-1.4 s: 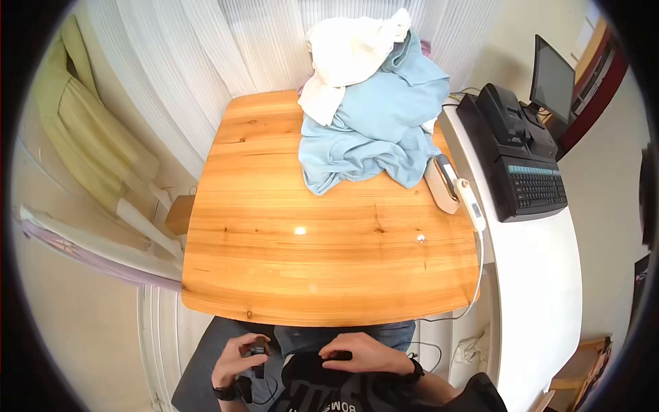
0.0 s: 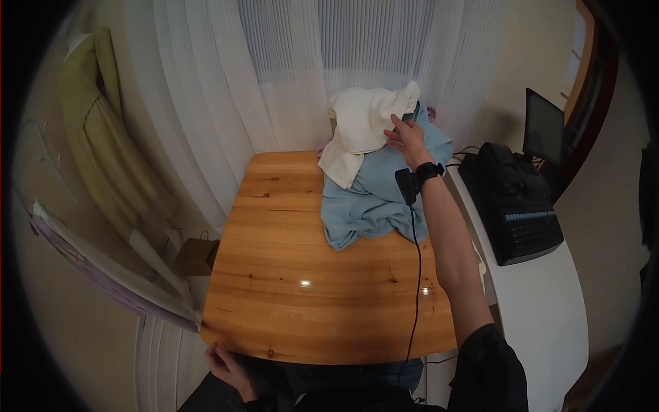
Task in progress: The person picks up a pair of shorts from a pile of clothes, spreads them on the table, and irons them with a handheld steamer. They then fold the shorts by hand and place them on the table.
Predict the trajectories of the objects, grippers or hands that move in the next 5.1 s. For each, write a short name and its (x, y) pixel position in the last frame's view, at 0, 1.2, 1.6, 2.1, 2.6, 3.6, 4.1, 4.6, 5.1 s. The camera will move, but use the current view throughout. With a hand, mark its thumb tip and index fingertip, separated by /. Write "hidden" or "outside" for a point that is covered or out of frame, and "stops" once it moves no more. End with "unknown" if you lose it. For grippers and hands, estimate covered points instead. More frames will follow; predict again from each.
white shorts: (366, 122) (305, 264) (298, 256) (300, 303) (336, 401) (329, 372) (340, 300) (342, 299) (352, 327)
left hand: (213, 348)/(218, 345) (319, 325)/(317, 318) (238, 282)/(244, 263) (203, 310)/(203, 291) outside outside (287, 265)/(272, 255) (310, 363)/(305, 348) (210, 342)/(191, 314)
right hand: (394, 115)/(399, 120) (354, 337)/(338, 323) (352, 269)/(334, 246) (407, 328)/(388, 301) outside outside (404, 261)/(418, 245) (378, 355)/(383, 348) (525, 257)/(515, 252)

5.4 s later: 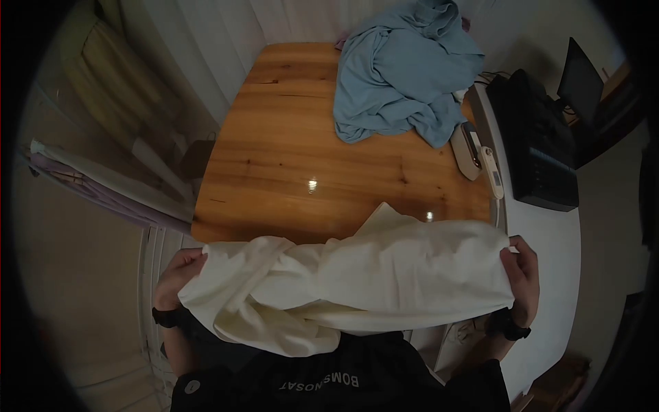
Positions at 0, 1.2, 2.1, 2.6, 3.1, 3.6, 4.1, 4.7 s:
white shorts: (350, 280) (409, 253) (353, 211) (350, 216) (343, 220) (350, 209) (353, 204) (340, 207)
left hand: (208, 263)/(215, 260) (328, 289)/(334, 258) (309, 192)/(302, 161) (283, 292)/(281, 291) (187, 251)/(200, 249) (232, 261)/(231, 264) (336, 253)/(336, 234) (390, 264)/(393, 240)
right hand: (501, 252)/(497, 251) (503, 221)/(532, 202) (408, 214)/(417, 184) (396, 300)/(398, 299) (472, 288)/(463, 283) (430, 304)/(433, 302) (474, 159)/(493, 151) (477, 168)/(491, 169)

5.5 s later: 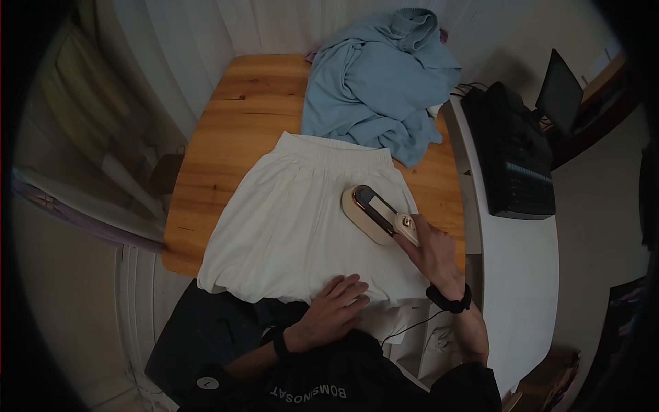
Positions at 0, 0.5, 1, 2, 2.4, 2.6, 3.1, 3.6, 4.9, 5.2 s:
white shorts: (314, 225) (314, 225) (314, 225) (314, 225) (314, 225) (314, 225) (314, 225) (318, 227) (295, 187) (280, 199)
beige handheld steamer: (379, 215) (402, 194) (325, 219) (329, 211) (251, 237) (275, 192) (288, 218) (350, 220) (407, 207) (383, 213)
left hand: (357, 318)/(367, 301) (354, 321)/(363, 302) (307, 294)/(306, 274) (263, 304)/(252, 277) (264, 316)/(260, 292) (265, 317)/(261, 293) (253, 305)/(252, 288) (307, 157)/(300, 135) (264, 64)/(258, 55) (315, 243)/(317, 218)
right hand: (397, 239)/(412, 224) (416, 214)/(432, 206) (350, 243)/(363, 220) (349, 239)/(364, 217) (269, 258)/(279, 234) (289, 211)/(303, 193) (309, 242)/(324, 221) (367, 249)/(384, 233) (412, 233)/(431, 223) (395, 244)/(415, 224)

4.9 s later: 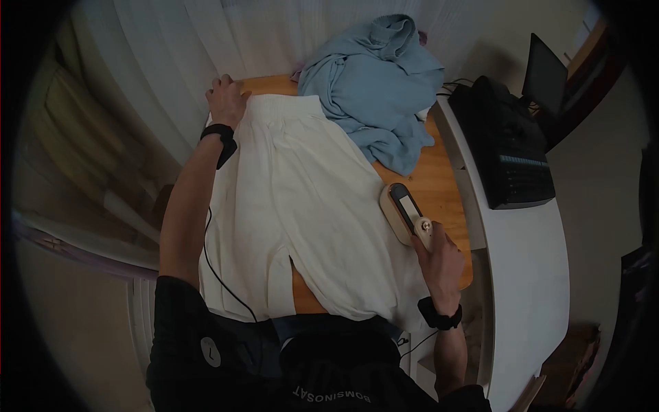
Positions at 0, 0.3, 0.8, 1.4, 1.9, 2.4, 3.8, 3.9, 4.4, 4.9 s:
white shorts: (297, 206) (285, 218) stops
beige handheld steamer: (407, 214) (383, 224) (343, 238) (318, 223) (213, 287) (214, 190) (307, 211) (308, 242) (336, 248) (380, 175)
left hand: (251, 91)/(244, 83) (323, 262)/(321, 238) (352, 337)/(354, 311) (306, 331)/(299, 318) (288, 331)/(268, 307) (285, 331)/(266, 307) (199, 300)/(195, 298) (238, 296)/(232, 294) (335, 300)/(329, 293) (336, 304)/(329, 296)
right hand: (415, 240)/(431, 227) (399, 253)/(417, 232) (367, 255)/(378, 233) (344, 244)/(352, 217) (238, 297)/(233, 271) (227, 196)/(239, 181) (331, 230)/(344, 207) (338, 258)/(348, 231) (362, 265)/(371, 242) (395, 190)/(407, 177)

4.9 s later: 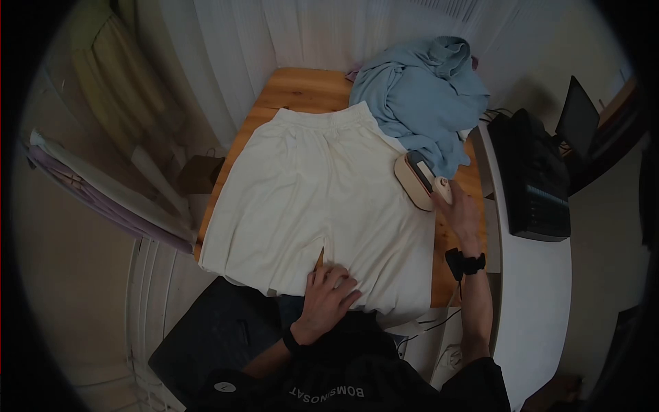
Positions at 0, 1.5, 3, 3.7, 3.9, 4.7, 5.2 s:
white shorts: (321, 206) (342, 186) (352, 185) (363, 196) (363, 186) (369, 187) (369, 187)
beige handheld steamer: (421, 180) (400, 270) (427, 277) (457, 252) (467, 253) (459, 275) (404, 258)
left hand: (359, 294)/(354, 285) (375, 163)/(368, 139) (393, 209)/(394, 190) (394, 199)/(389, 155) (391, 191)/(389, 163) (379, 325)/(393, 303) (270, 247)/(280, 230)
right hand: (433, 196)/(445, 187) (414, 292)/(425, 272) (438, 300)/(451, 281) (462, 277)/(476, 264) (469, 278)/(485, 266) (464, 302)/(480, 291) (417, 291)/(432, 268)

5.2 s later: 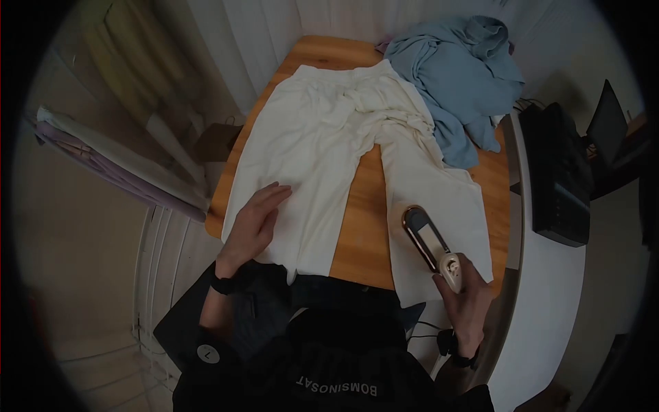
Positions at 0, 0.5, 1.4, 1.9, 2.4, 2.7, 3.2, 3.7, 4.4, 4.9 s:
white shorts: (350, 149) (343, 151) (332, 165) (311, 185) (287, 189) (275, 188) (304, 163) stops
beige handheld steamer: (427, 242) (311, 241) (309, 235) (341, 176) (242, 262) (256, 216) (309, 171) (260, 224) (342, 137) (299, 218)
left hand: (284, 218)/(296, 199) (308, 169)/(321, 151) (231, 247)/(222, 232) (256, 279)/(256, 275) (222, 300)/(226, 291) (225, 310)/(232, 304) (241, 286)/(229, 280) (257, 274)/(258, 279) (239, 294)/(235, 293) (299, 276)/(295, 268)
right hand: (437, 280)/(456, 257) (336, 270)/(342, 240) (335, 259)/(342, 229) (354, 202)/(371, 180) (271, 281)/(271, 251) (278, 232)/(285, 205) (325, 193)/(341, 167) (284, 243)/(289, 216) (353, 155)/(372, 141) (326, 240)/(330, 211)

